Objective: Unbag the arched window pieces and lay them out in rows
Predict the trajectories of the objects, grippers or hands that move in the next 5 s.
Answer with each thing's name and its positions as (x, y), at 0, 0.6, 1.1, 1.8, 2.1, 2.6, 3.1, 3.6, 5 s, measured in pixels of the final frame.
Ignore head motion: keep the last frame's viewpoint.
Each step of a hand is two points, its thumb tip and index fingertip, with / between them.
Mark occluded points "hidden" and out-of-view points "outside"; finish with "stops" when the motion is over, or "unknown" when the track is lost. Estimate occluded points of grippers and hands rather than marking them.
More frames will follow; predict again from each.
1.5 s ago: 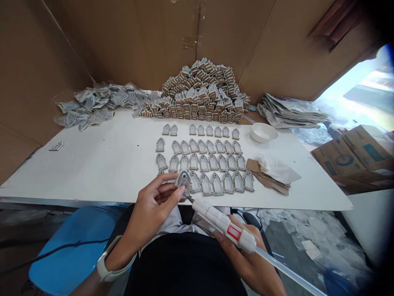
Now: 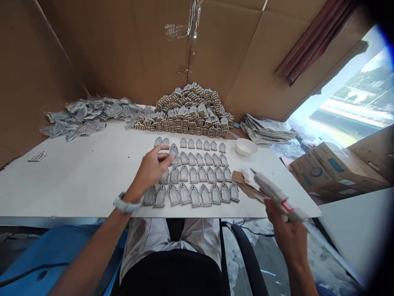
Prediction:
white hot glue gun: (276, 196) (293, 186) (300, 186) (314, 198) (252, 215) (234, 217) (233, 217) (232, 218) (230, 226)
gray arched window piece: (174, 153) (178, 140) stops
gray arched window piece: (166, 142) (166, 141) (166, 140) (179, 145) (196, 187) (201, 202) (200, 203) (198, 202) (196, 200)
left hand: (176, 155)/(172, 150) (181, 140)/(176, 141) (171, 144)/(166, 139) (185, 152)/(181, 150) (201, 191)/(192, 173) (205, 205)/(198, 185) (204, 204)/(199, 189) (206, 207)/(197, 187) (195, 207)/(196, 187)
right hand: (264, 200)/(263, 198) (283, 185)/(270, 182) (291, 187)/(274, 182) (296, 204)/(275, 197) (246, 223)/(230, 219) (233, 224)/(218, 225) (231, 229)/(218, 224) (231, 229)/(219, 222) (225, 238)/(221, 231)

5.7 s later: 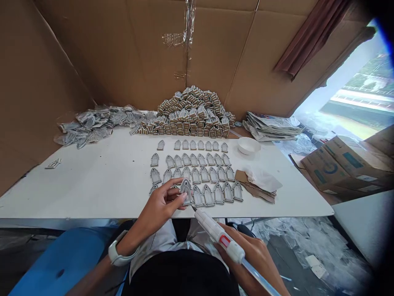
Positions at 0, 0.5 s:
right hand: (221, 243)/(211, 223) (216, 238)/(212, 239)

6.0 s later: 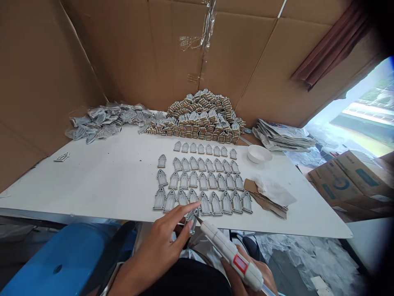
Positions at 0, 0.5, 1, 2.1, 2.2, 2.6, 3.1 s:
white hot glue gun: hidden (227, 253) (223, 253) (211, 261) (203, 263) (281, 211) (330, 190)
gray arched window piece: (191, 219) (186, 211) (188, 212) (189, 215) (187, 214) (163, 154) (163, 140)
left hand: (194, 224)/(199, 202) (186, 213)/(189, 194) (189, 214)/(190, 196) (188, 221)/(197, 204) (187, 219)/(195, 201) (165, 156)/(163, 146) (168, 143)/(166, 138)

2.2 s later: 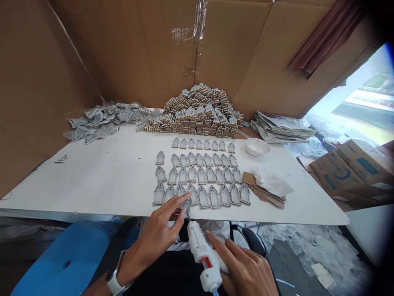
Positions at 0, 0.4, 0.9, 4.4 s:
white hot glue gun: (202, 253) (278, 201) (326, 178) (329, 182)
gray arched window piece: (185, 208) (161, 151) (161, 137) (161, 140)
left hand: (185, 212)/(193, 195) (162, 153)/(161, 143) (165, 140)/(164, 135) (155, 137)/(159, 135)
right hand: (227, 262)/(209, 234) (270, 208)/(266, 203) (307, 178)/(294, 178) (316, 180)/(304, 180)

